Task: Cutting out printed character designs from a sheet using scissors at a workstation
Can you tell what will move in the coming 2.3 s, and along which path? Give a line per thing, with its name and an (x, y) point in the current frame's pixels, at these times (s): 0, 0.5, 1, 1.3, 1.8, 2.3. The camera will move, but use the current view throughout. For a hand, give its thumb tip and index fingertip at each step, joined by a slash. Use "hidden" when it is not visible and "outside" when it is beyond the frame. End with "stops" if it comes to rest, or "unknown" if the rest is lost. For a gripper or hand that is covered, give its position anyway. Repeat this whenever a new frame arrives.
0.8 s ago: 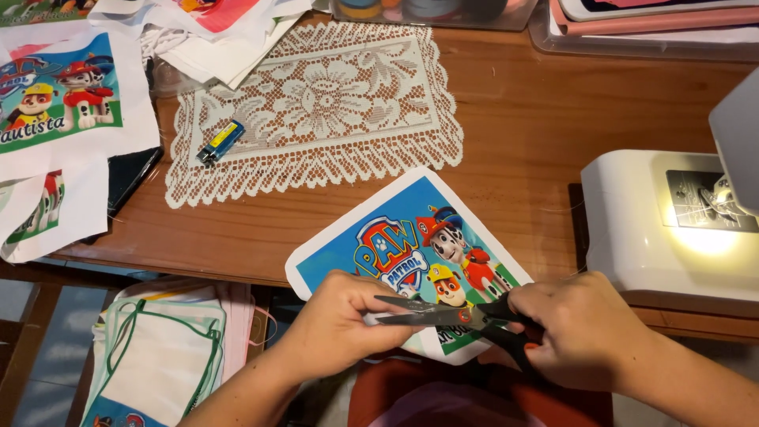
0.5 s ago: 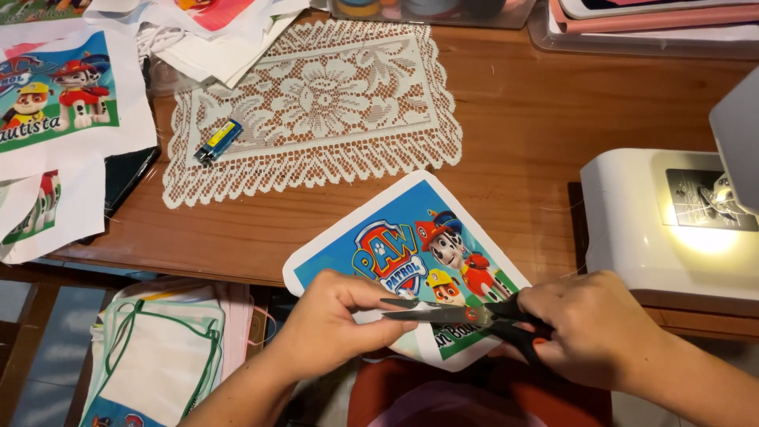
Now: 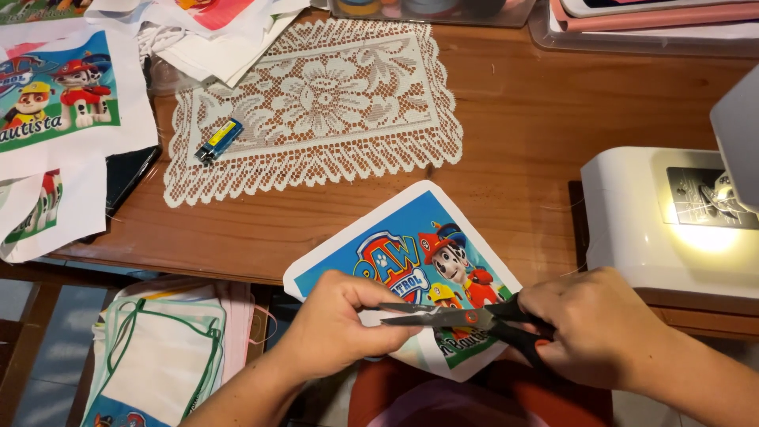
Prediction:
black-handled scissors: (471, 318) (467, 318) (541, 404) (505, 298) (507, 192) (417, 101)
trimmed Paw Patrol fabric print: (409, 273) (409, 275) (418, 274) (386, 224) (408, 244) (419, 226)
thin white fabric offcut: hidden (396, 319) (401, 348) (404, 366) stops
left hand: (416, 327)/(416, 329) (428, 332)/(420, 337) (418, 312)/(418, 312) (393, 195)/(386, 198) (381, 318)/(375, 313) (409, 244)/(435, 223)
right hand: (505, 345)/(546, 331) (537, 329)/(547, 320) (541, 418)/(589, 418) (530, 345)/(559, 311) (553, 251)/(566, 231) (446, 130)/(456, 111)

